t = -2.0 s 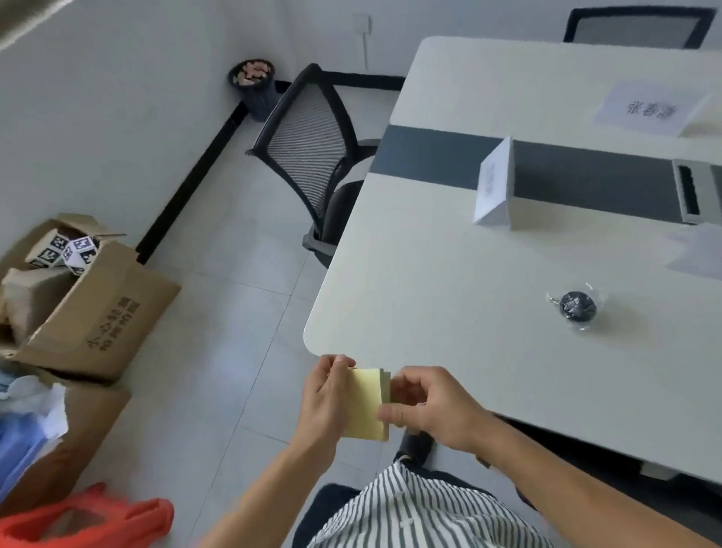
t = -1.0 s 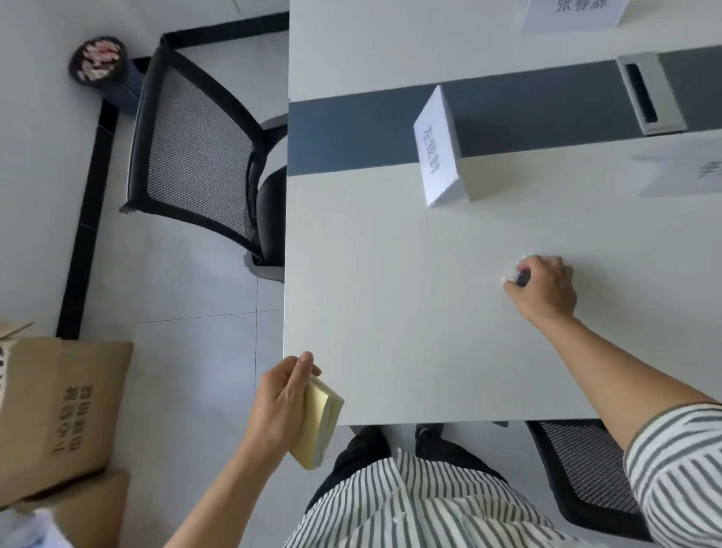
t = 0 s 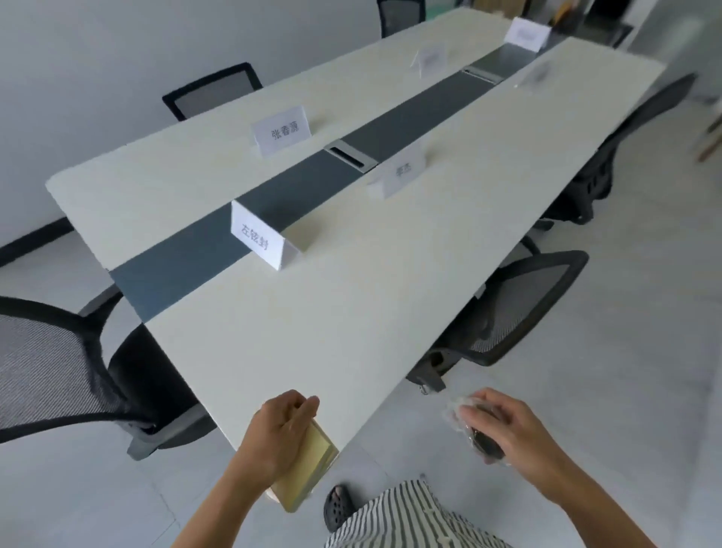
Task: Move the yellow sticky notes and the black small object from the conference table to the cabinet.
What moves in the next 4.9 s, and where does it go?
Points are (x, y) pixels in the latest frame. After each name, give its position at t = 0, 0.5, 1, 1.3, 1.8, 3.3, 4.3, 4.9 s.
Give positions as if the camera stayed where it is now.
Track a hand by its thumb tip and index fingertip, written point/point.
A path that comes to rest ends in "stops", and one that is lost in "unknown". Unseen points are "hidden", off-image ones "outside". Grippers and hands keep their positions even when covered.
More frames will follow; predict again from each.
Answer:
yellow sticky note pad: (305, 467) (536, 523) (647, 379) (720, 300) outside outside outside outside
small black object in clear plastic wrap: (483, 428) outside outside outside outside outside outside outside
left hand: (312, 396)/(312, 422) (557, 454)/(543, 478) (675, 345)/(656, 358) outside outside outside outside outside
right hand: (453, 411)/(462, 422) outside outside outside outside outside outside outside

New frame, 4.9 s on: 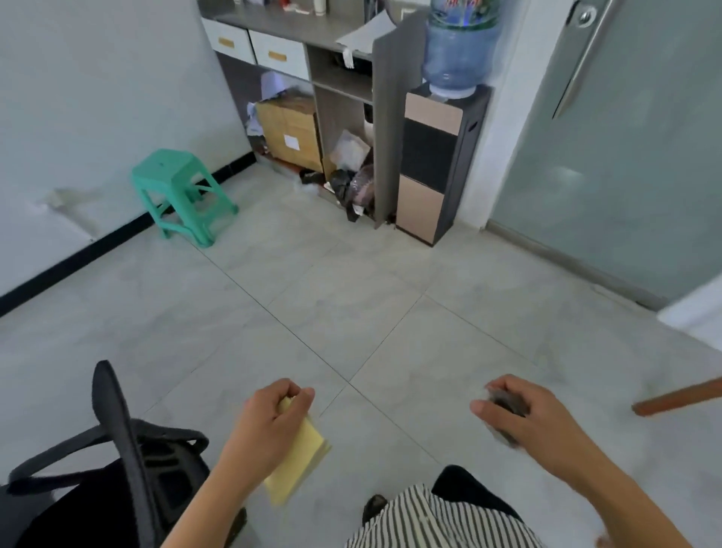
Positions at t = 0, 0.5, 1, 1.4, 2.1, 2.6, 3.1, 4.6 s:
yellow sticky note pad: (297, 461) (265, 243) (219, 173) (213, 105) (222, 61) (247, 12) (301, 6) (307, 7)
small black object in clear plastic wrap: (507, 412) (398, 207) (309, 128) (299, 87) (281, 36) (293, 25) (313, 17) (344, 24)
left hand: (310, 388)/(302, 415) (267, 214)/(266, 222) (217, 156)/(216, 161) (218, 90)/(216, 96) (228, 53)/(224, 56) (245, 5)/(254, 6) (298, 3)/outside (297, 11)/(301, 5)
right hand: (471, 407)/(489, 413) (371, 193)/(386, 202) (285, 114)/(298, 125) (278, 72)/(288, 81) (265, 20)/(272, 31) (277, 7)/(285, 19) (300, 0)/(306, 9) outside

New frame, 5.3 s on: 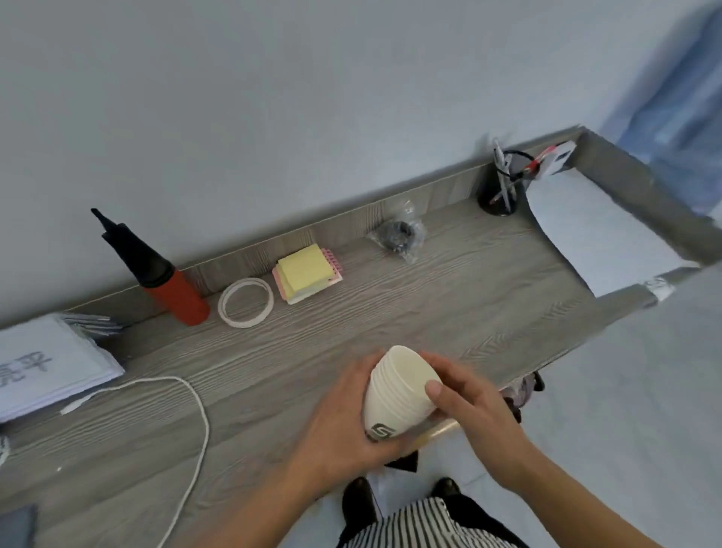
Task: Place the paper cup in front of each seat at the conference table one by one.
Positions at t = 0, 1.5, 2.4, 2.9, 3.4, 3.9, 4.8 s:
stack of white paper cups: (398, 393) outside hidden hidden hidden hidden hidden
left hand: (419, 435)/(396, 353) outside unknown
right hand: (426, 388)/(408, 356) outside unknown

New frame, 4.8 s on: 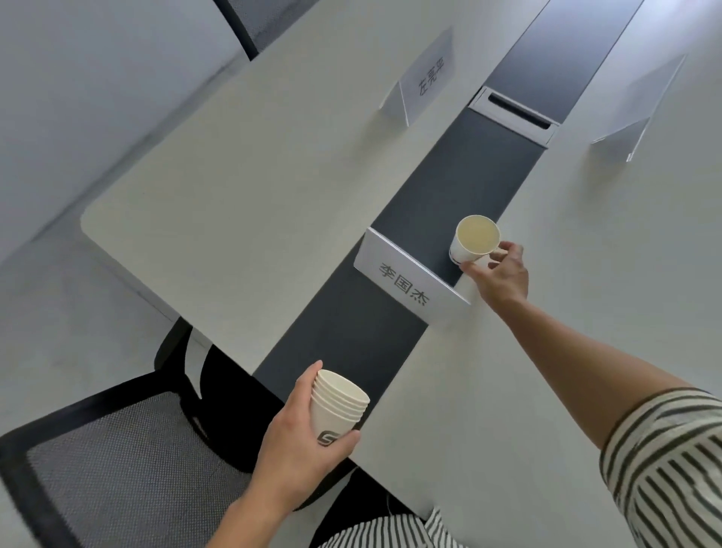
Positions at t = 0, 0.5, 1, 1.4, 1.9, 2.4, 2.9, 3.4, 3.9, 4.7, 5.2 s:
stack of white paper cups: (336, 409) (435, 432) outside outside outside outside outside outside outside outside outside
left hand: (362, 440)/(325, 361) (448, 481)/(437, 378) outside outside outside outside outside outside outside outside outside
right hand: (460, 258)/(494, 247) (568, 395)/(573, 391) outside outside outside outside outside outside outside outside outside

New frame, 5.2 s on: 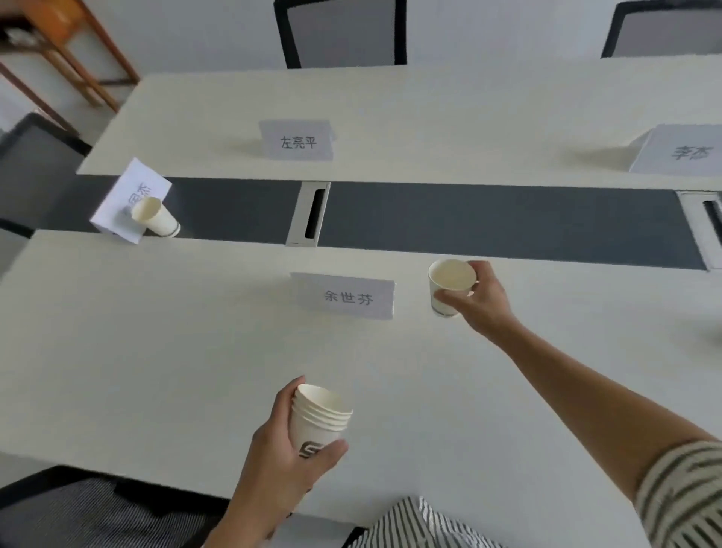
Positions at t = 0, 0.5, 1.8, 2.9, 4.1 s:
stack of white paper cups: (318, 421) (326, 412) outside hidden hidden
white paper cup: (451, 286) (426, 255) stops
left hand: (345, 449)/(314, 381) (354, 435)/(311, 377) outside unknown
right hand: (437, 294)/(457, 269) (416, 276)/(437, 255) outside unknown

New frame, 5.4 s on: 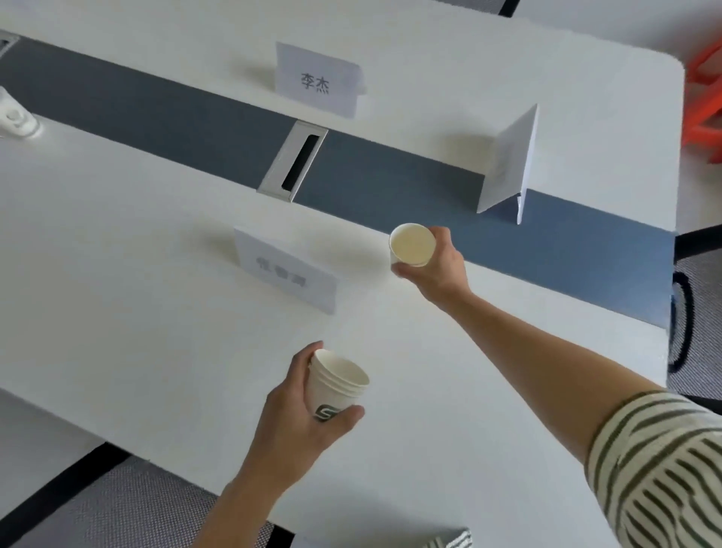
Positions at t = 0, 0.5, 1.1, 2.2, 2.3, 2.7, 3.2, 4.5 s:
stack of white paper cups: (335, 386) (334, 374) outside outside outside outside outside outside
left hand: (361, 416)/(327, 347) (360, 402)/(328, 334) outside outside outside outside outside outside
right hand: (391, 266)/(422, 237) (410, 282)/(437, 244) outside outside outside outside outside outside

